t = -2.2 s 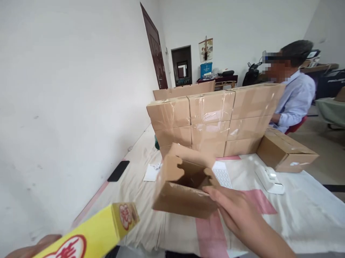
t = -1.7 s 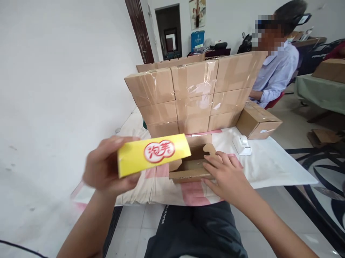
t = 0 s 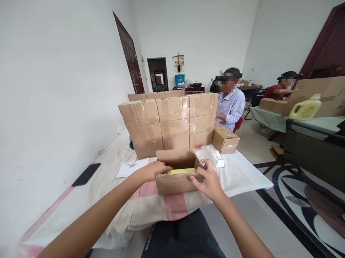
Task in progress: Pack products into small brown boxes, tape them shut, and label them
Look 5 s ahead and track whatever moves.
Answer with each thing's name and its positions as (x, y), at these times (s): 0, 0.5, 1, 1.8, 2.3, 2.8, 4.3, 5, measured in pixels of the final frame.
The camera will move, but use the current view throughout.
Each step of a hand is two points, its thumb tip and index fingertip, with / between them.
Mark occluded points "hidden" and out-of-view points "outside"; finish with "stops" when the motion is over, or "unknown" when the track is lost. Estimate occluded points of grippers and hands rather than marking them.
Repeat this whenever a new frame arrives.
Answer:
small brown cardboard box: (177, 176) (174, 182) (177, 182) (173, 178) (174, 178) (174, 177) (168, 166) (170, 164)
yellow snack box: (181, 171) (171, 179) (179, 177) (178, 175) (180, 171) (177, 169) hidden hidden
left hand: (168, 176)/(172, 176) (165, 182)/(172, 175) (167, 180)/(159, 182) (164, 178)/(173, 174) (168, 174)/(179, 171) (167, 175)/(175, 168) (158, 169)/(162, 163) (173, 168)/(173, 165)
right hand: (193, 175)/(196, 177) (191, 176)/(195, 176) (192, 178)/(195, 179) (190, 180)/(193, 182) (190, 179)/(192, 180) (194, 181)/(193, 181) (188, 162)/(186, 154) (223, 155)/(223, 160)

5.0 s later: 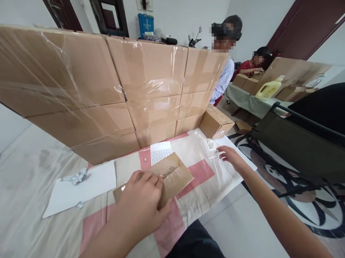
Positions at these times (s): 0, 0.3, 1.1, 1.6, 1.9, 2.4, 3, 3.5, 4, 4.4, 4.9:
small brown cardboard box: (159, 183) (160, 182) (161, 184) (160, 183) (162, 183) (161, 183) (161, 183) (163, 182) (163, 181) stops
left hand: (168, 194)/(163, 180) (159, 192)/(162, 182) (167, 201)/(165, 179) (168, 200)/(165, 178) (168, 202)/(165, 180) (169, 202)/(166, 180) (169, 201)/(165, 179) (169, 200)/(164, 179) (170, 200)/(165, 178) stops
right hand: (221, 147)/(217, 151) (211, 146)/(214, 149) (213, 143)/(213, 144) (214, 145)/(214, 147) (213, 148)/(223, 155) (215, 152)/(219, 157) (217, 155)/(221, 160) (219, 156)/(223, 163) (220, 158)/(225, 165) stops

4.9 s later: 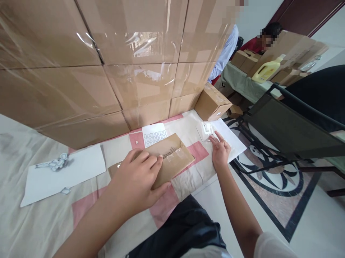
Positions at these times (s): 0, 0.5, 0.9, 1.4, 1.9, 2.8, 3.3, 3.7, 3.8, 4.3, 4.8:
right hand: (216, 142)/(218, 147) (216, 142)/(218, 149) (215, 142)/(218, 150) (214, 144)/(212, 149) (214, 143)/(211, 149) (213, 145)/(215, 154) (210, 143)/(214, 155) (212, 145)/(213, 156) (210, 145)/(213, 155) (207, 146)/(213, 149) (207, 146)/(214, 148)

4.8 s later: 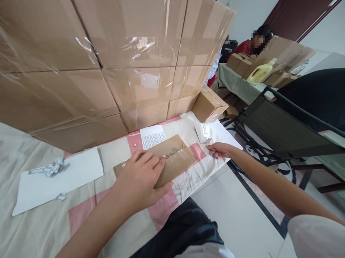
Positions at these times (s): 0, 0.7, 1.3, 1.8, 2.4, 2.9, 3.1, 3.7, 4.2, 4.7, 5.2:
small brown cardboard box: (162, 161) (155, 170) (155, 170) (155, 170) (155, 170) (155, 170) (155, 170) (158, 171) (165, 173) (161, 176) (162, 175)
strip of clear tape: (206, 144) hidden hidden hidden hidden (220, 147) (213, 156) (174, 178) (164, 179) (164, 185) (158, 197)
left hand: (171, 180)/(166, 160) (219, 153)/(216, 146) (208, 137)/(203, 132) (208, 138)/(203, 132) (208, 137)/(205, 133) (214, 143)/(211, 138) (220, 184)/(221, 182) (152, 173)/(151, 145) (151, 163)/(145, 150) (161, 199)/(153, 147) (164, 204)/(151, 148)
right hand: (205, 147)/(212, 149) (203, 146)/(211, 150) (204, 148)/(212, 150) (204, 149)/(210, 150) (208, 146)/(213, 156) (226, 139)/(230, 155) (214, 144)/(214, 167) (170, 176)/(186, 197) (158, 178)/(174, 198) (159, 188)/(176, 200) (150, 195)/(173, 213)

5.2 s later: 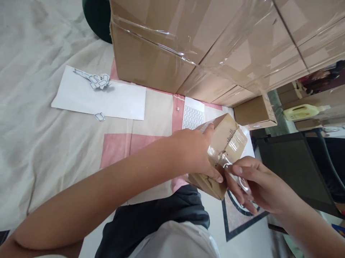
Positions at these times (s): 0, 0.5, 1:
strip of clear tape: (235, 174) (225, 163) (223, 162)
left hand: (220, 182)/(211, 123) (207, 179)/(215, 129) (207, 183)/(217, 135)
right hand: (231, 169)/(254, 198) (238, 175)/(256, 203) (231, 179)/(242, 204)

